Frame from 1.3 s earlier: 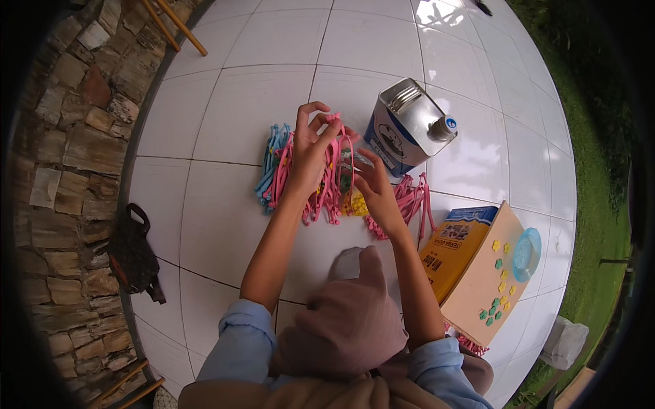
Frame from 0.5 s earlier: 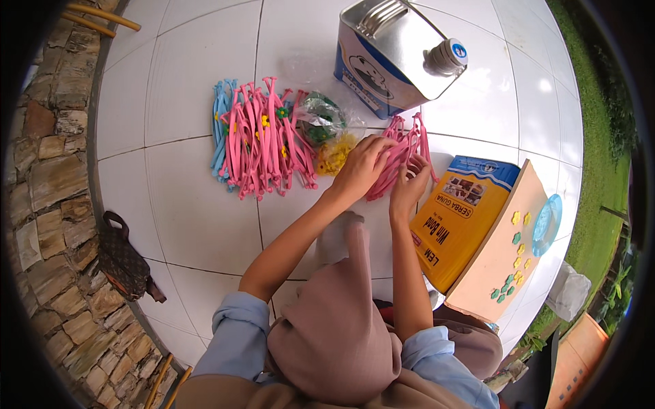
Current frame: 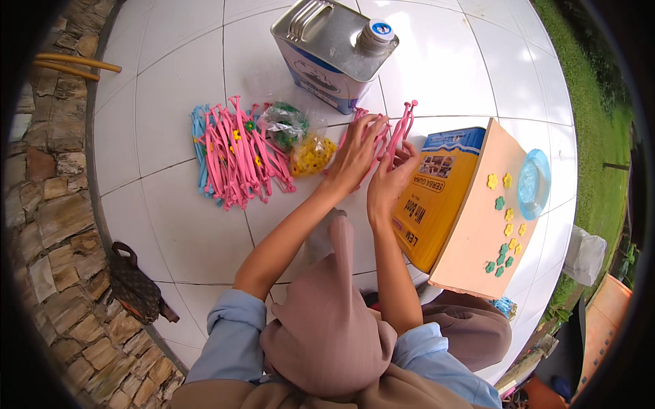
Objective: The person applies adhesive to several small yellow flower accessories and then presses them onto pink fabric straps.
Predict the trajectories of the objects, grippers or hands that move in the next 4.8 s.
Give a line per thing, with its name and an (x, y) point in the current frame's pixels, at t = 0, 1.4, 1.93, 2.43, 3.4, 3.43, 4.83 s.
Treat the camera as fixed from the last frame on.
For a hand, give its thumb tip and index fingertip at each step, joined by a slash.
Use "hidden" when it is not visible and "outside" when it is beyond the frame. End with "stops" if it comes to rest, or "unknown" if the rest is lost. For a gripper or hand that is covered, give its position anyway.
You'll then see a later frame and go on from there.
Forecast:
pair of pink sandal straps: (396, 141) (514, 302) (510, 292) (504, 277) (502, 267) (501, 267) (500, 237)
small yellow flower: (509, 229) (509, 229) (509, 229) (509, 229) (509, 229) (509, 229) (503, 208)
left hand: (375, 144)/(385, 117) (504, 309)/(522, 305) (531, 283)/(523, 265) (525, 270)/(519, 252) (525, 250)/(518, 247) (524, 252)/(515, 245) (530, 241)/(514, 241)
right hand: (389, 152)/(407, 143) (579, 323)/(598, 263) (583, 309)/(605, 277) (588, 293)/(608, 261) (585, 291)/(603, 265) (586, 290)/(603, 266) (498, 207)/(506, 197)

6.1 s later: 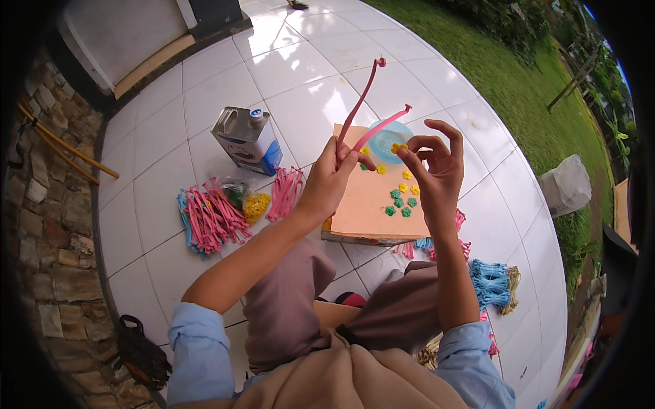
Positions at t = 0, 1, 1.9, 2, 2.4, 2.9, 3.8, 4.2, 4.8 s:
pair of pink sandal straps: (343, 157) (357, 167) (356, 161) (357, 163) (332, 149) (345, 170) (313, 153) (318, 159) (332, 178)
small yellow flower: (398, 148) (380, 158) (376, 154) (380, 154) (354, 131) hidden hidden hidden hidden
left hand: (358, 152)/(346, 158) (372, 166)/(358, 173) (369, 165)/(360, 171) (371, 167)/(362, 173) (353, 142)/(337, 144) (322, 150)/(336, 117) (317, 151)/(324, 150) (325, 160)/(323, 160) (348, 176)/(339, 171)
right hand: (397, 151)/(423, 126) (387, 153)/(406, 141) (376, 149)/(402, 134) (377, 150)/(405, 133) (376, 157)/(392, 134) (351, 161)/(361, 140) (389, 216)/(390, 195) (387, 218)/(385, 198) (396, 166)/(404, 141)

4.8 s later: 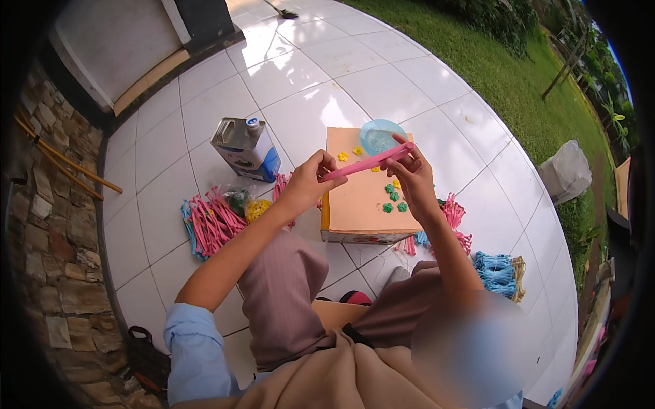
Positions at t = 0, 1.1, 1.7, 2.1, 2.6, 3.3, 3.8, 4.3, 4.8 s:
pair of pink sandal straps: (325, 178) (348, 179) (339, 185) (318, 181) (328, 184) (334, 174) (354, 168) (367, 167) (370, 167)
small green flower: (388, 208) (388, 208) (388, 208) (388, 208) (380, 192) (367, 183) (386, 163) (376, 160) (377, 160)
left hand: (341, 175)/(332, 171) (354, 175)/(346, 196) (349, 178)/(348, 186) (330, 170)/(326, 183) (351, 180)/(344, 189) (363, 185)/(339, 176) (360, 163)/(353, 179) (367, 166)/(367, 180) (369, 167)/(370, 179)
right hand: (386, 161)/(393, 138) (412, 149)/(422, 125) (410, 156)/(421, 142) (395, 204)/(388, 196) (383, 194)/(388, 173) (379, 182)/(390, 168) (387, 167)/(404, 150) (379, 163)/(398, 148) (379, 163)/(401, 148)

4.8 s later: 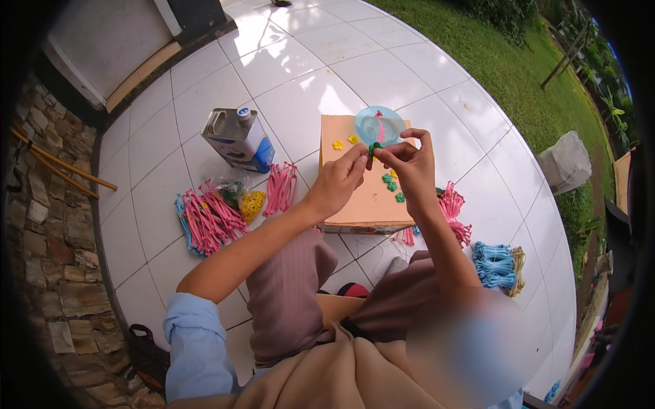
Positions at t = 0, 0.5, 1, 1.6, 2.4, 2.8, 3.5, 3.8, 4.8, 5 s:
pair of pink sandal straps: (367, 156) (369, 157) (366, 153) (273, 171) (289, 225) (241, 213) (200, 220) (200, 220) hidden hidden
pair of pink sandal straps: hidden hidden hidden hidden hidden hidden (288, 177) (293, 182) (313, 81) (342, 117)
small green flower: (375, 149) (375, 151) (370, 145) hidden hidden hidden (189, 217) (189, 217) hidden hidden
left hand: (365, 157)/(367, 169) (367, 160)/(366, 172) (360, 154)/(360, 168) (270, 160)/(269, 150) (288, 213)/(287, 204) (218, 191)/(212, 186) (282, 186)/(280, 176) (289, 190)/(285, 183) (281, 102)/(256, 64) (326, 137)/(344, 104)
right hand: (376, 152)/(399, 136) (377, 152)/(397, 135) (369, 144)/(397, 116) (319, 141)/(341, 120) (298, 220)/(304, 207) (233, 202)/(235, 183) (294, 188)/(296, 182) (294, 188)/(299, 182) (346, 111)/(374, 76) (349, 142)/(365, 101)

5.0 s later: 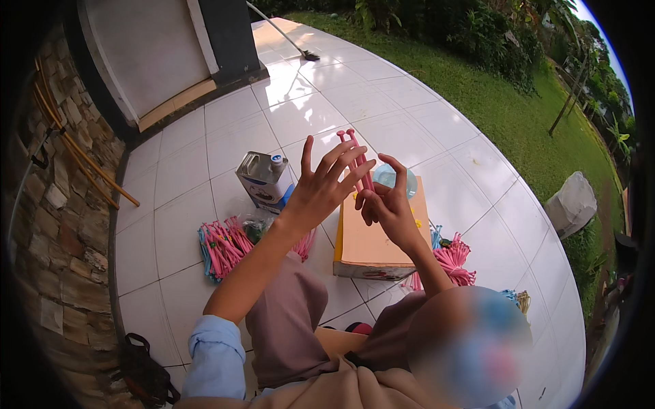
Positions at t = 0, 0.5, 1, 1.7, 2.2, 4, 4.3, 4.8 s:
pair of pink sandal straps: (362, 172) (329, 202) (315, 195) (342, 195) (353, 203) (330, 208) (331, 203) (347, 201)
small green flower: (397, 228) (397, 228) (397, 228) (397, 228) (397, 228) (397, 228) (398, 223) (379, 197)
left hand: (348, 188)/(364, 162) (337, 205)/(332, 192) (313, 170)/(325, 179) (351, 191)/(343, 187) (358, 196)/(366, 209) (346, 200)/(337, 209) (348, 195)/(340, 207) (374, 203)/(369, 192)
right hand: (367, 192)/(381, 160) (397, 193)/(417, 150) (411, 171)/(429, 146) (433, 176)/(446, 163) (418, 187)/(427, 166) (403, 229)/(403, 217) (396, 229)/(394, 214) (381, 201)/(396, 168)

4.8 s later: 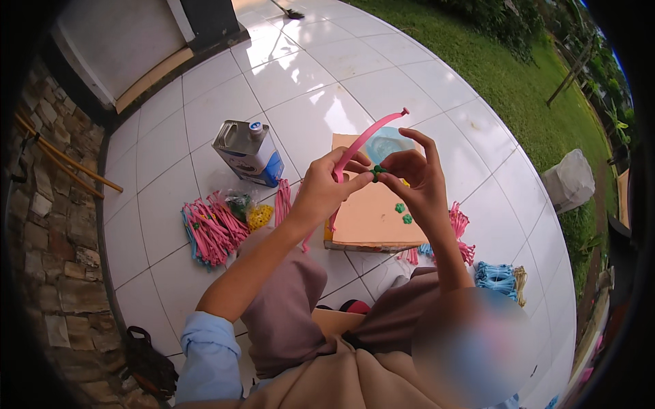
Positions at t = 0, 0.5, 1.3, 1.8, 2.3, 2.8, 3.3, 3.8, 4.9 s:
pair of pink sandal straps: (338, 175) (371, 168) (384, 165) (384, 159) (366, 172) (308, 125) (308, 167) (312, 151) (311, 174)
small green flower: (378, 173) (418, 164) (418, 151) (423, 146) (409, 147) (273, 82) (278, 248) hidden hidden
left hand: (371, 177)/(365, 163) (373, 164)/(382, 180) (380, 169)/(388, 175) (380, 166)/(382, 177) (363, 173)/(377, 157) (290, 105)/(286, 101) (328, 170)/(331, 162) (320, 148)/(315, 141) (331, 161)/(311, 161)
right hand: (380, 176)/(397, 136) (402, 162)/(426, 133) (397, 153)/(424, 139) (394, 149)/(422, 132) (409, 136)/(419, 127) (339, 171)/(336, 158) (366, 175)/(373, 137) (411, 140)/(426, 117) (409, 185)/(413, 165)

